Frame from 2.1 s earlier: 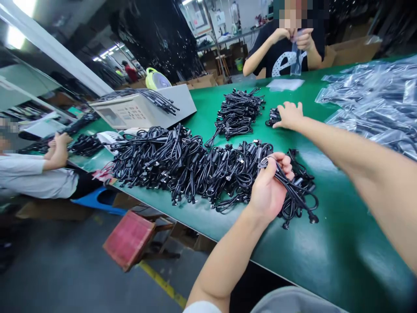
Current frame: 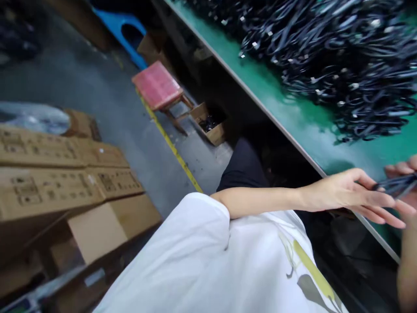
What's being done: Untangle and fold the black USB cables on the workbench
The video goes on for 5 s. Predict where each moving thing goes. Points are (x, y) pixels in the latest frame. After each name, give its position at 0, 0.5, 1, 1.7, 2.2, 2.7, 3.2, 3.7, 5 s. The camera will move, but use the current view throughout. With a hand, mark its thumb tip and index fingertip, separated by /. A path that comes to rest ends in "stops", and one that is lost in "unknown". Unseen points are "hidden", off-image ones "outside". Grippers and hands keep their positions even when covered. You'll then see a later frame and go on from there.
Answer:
folded black USB cable: (397, 185) (380, 167) (411, 100) outside stops
left hand: (407, 207)/(396, 210) (373, 163)/(354, 164) (391, 187)/(387, 186) (374, 181)/(371, 182) (373, 182)/(368, 183) outside outside outside outside

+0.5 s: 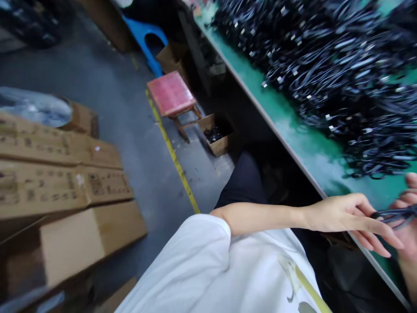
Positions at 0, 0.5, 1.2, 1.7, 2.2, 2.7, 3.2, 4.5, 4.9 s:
folded black USB cable: (397, 215) (413, 149) outside stops
left hand: (393, 212)/(369, 205) (403, 233)/(397, 229) (385, 223)/(380, 222) (384, 224)/(377, 222) outside outside outside outside outside

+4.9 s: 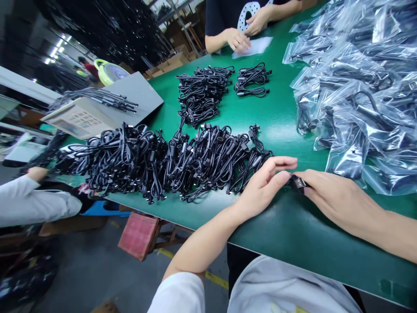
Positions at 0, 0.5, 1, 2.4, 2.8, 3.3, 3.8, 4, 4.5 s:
folded black USB cable: (296, 183) (297, 186) (297, 183) (349, 147) (342, 154) (353, 155) (329, 182) (326, 181) (325, 184)
folded black USB cable: hidden hidden hidden (262, 175) (262, 175) (262, 175) (265, 166) (266, 163) (276, 169)
left hand: (290, 173)/(296, 168) (299, 195)/(299, 176) (290, 170)/(293, 176) (322, 210)/(314, 187) (329, 207)/(316, 201) (317, 201)/(300, 193) (268, 171)/(261, 165) (264, 170)/(261, 171) (276, 180)/(265, 178)
right hand: (303, 187)/(292, 183) (308, 187)/(299, 173) (299, 191)/(297, 177) (340, 128)/(337, 140) (332, 142)/(328, 153) (332, 147)/(341, 160) (302, 169)/(296, 173) (296, 168)/(290, 178) (294, 174)/(293, 180)

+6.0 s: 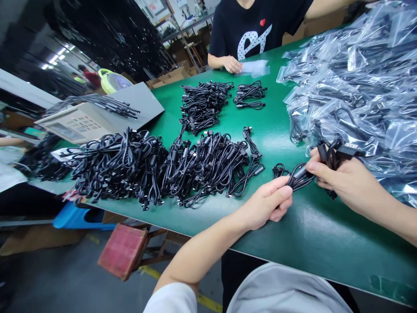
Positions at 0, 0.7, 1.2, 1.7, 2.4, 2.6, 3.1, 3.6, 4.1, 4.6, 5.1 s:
folded black USB cable: (332, 163) (338, 183) (321, 179) (321, 182) (320, 187) (319, 189) (321, 184) (320, 182) (321, 188) (318, 194) (355, 161)
folded black USB cable: (298, 178) (308, 179) (303, 195) (303, 196) (296, 191) (294, 191) (290, 185) (289, 185) (291, 185) (295, 191) (330, 155)
left hand: (297, 188)/(298, 193) (304, 201)/(296, 182) (279, 175)/(285, 163) (281, 177)/(283, 163) (282, 175)/(286, 173) (279, 174)/(285, 175) (277, 172)/(279, 170) (296, 201)/(294, 177) (295, 202)/(301, 174) (287, 183)/(295, 175) (309, 209)/(304, 187)
right hand: (303, 164)/(310, 168) (296, 197)/(306, 190) (293, 194)/(302, 200) unknown

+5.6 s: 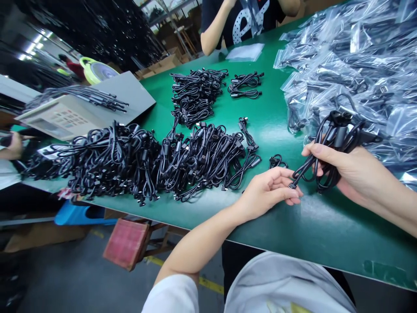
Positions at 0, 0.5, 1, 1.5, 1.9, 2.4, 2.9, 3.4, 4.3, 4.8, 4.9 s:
folded black USB cable: (343, 152) (345, 154) (330, 162) (259, 114) (242, 100) (247, 100) stops
folded black USB cable: (318, 150) (318, 154) (291, 158) (315, 188) (260, 147) (309, 187) (286, 248) (282, 264) (289, 272) (296, 279) (295, 286)
left hand: (305, 193)/(296, 179) (306, 205)/(297, 169) (293, 182)/(283, 171) (281, 191)/(295, 186) (256, 156)/(263, 148) (303, 199)/(300, 187) (293, 269)/(293, 231) outside/(293, 276) (286, 269)/(281, 265) (286, 279)/(283, 279) (286, 280)/(283, 282)
right hand: (304, 145)/(305, 153) (305, 150)/(304, 156) (302, 153)/(304, 149) (255, 119)/(252, 114) (237, 92)/(240, 91) (351, 171)/(323, 156) (327, 239)/(314, 236) (347, 257)/(307, 242) (307, 289)/(316, 277) (312, 271)/(322, 278) unknown

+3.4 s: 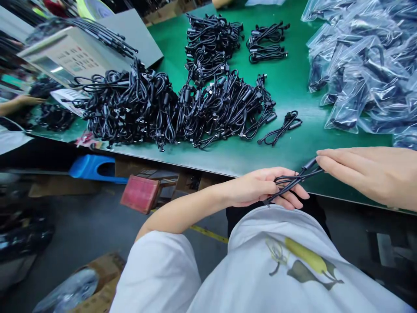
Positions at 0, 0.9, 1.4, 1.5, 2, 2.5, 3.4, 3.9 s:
folded black USB cable: (295, 180) (298, 187) (302, 193) (303, 193) (295, 187) (298, 188) (298, 126) (322, 119)
left hand: (292, 198)/(303, 184) (300, 177)/(291, 186) (299, 184)/(291, 195) (298, 185)/(290, 197) (305, 195)/(299, 189) (298, 196)/(284, 194) (300, 143)/(297, 157) (322, 117)/(317, 106)
right hand: (349, 170)/(315, 170) (311, 195)/(318, 192) (316, 187)/(320, 198) unknown

